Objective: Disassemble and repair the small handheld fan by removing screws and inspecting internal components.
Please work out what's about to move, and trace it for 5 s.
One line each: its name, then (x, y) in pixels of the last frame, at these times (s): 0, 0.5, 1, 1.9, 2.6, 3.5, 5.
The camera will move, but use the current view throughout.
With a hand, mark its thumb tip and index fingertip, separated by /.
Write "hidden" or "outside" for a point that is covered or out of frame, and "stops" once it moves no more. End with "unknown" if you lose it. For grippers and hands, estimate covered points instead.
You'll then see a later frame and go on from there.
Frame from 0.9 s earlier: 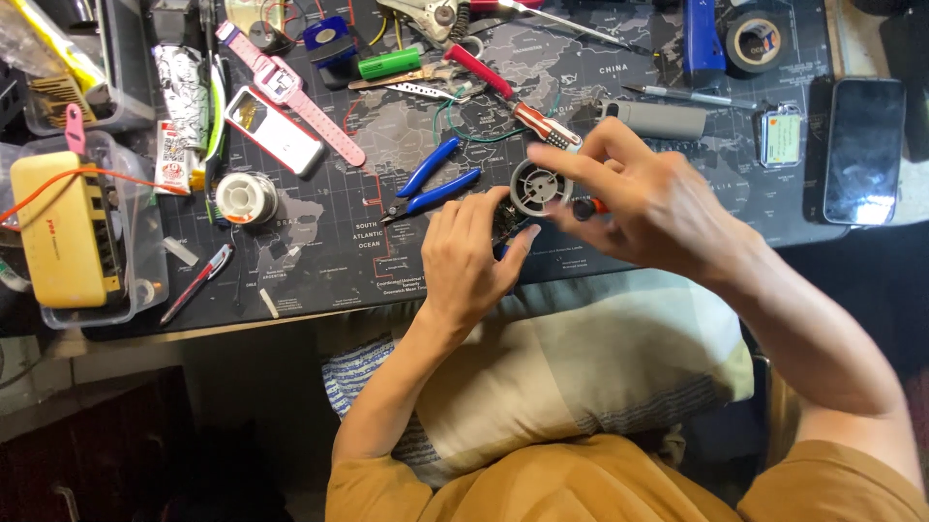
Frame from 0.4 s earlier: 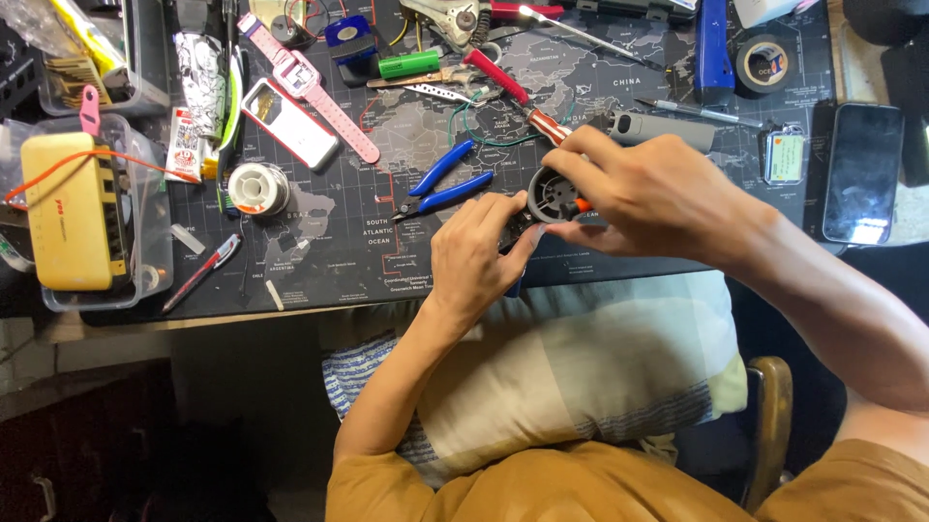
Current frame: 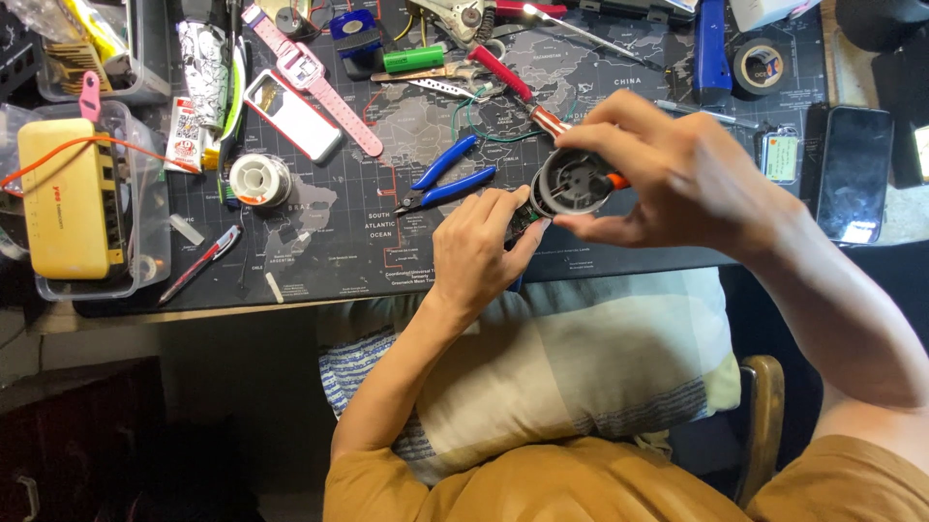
gray cylindrical fan housing: (575, 181) (577, 192) (628, 140) (607, 153) (587, 122) (580, 103) (569, 101)
orange and black screwdriver: (613, 181) (599, 197) (700, 145) (711, 155) (653, 95) (660, 97) (651, 157)
fan handle body with circuit board: (523, 218) (526, 214) (506, 183) (425, 205) stops
left hand: (537, 217)/(524, 193) (542, 220)/(523, 187) (507, 194)/(504, 144) (611, 193)/(582, 110) (599, 157)/(587, 122) (592, 131)/(585, 120) (523, 85)/(546, 78)
right hand: (560, 223)/(563, 136) (560, 218)/(567, 159) (614, 204)/(630, 100) (625, 199)/(639, 98) (598, 132)/(582, 48) (594, 119)/(593, 40) (562, 143)/(611, 67)

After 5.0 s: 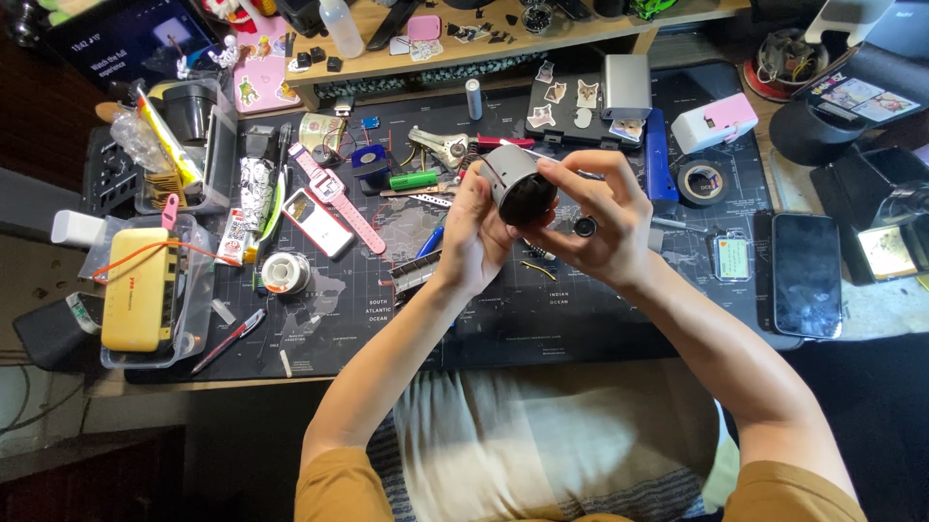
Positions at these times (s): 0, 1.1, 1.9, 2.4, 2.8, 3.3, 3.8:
gray cylindrical fan housing: (517, 184) (532, 208) (517, 182) (518, 176) (521, 180) stops
orange and black screwdriver: (584, 226) (589, 262) (605, 217) (591, 222) (585, 210) (578, 197) (562, 193)
left hand: (480, 173)/(502, 167) (490, 213)/(508, 190) (531, 221)/(497, 179) (532, 192)/(508, 155) (524, 184)/(528, 153) (531, 181)/(533, 158) (532, 184)/(535, 155)
right hand: (516, 216)/(539, 160) (525, 235)/(535, 222) (565, 216)/(563, 194) (551, 193)/(541, 180) (564, 190)/(539, 174) (533, 185)/(532, 171) (542, 177)/(537, 173)

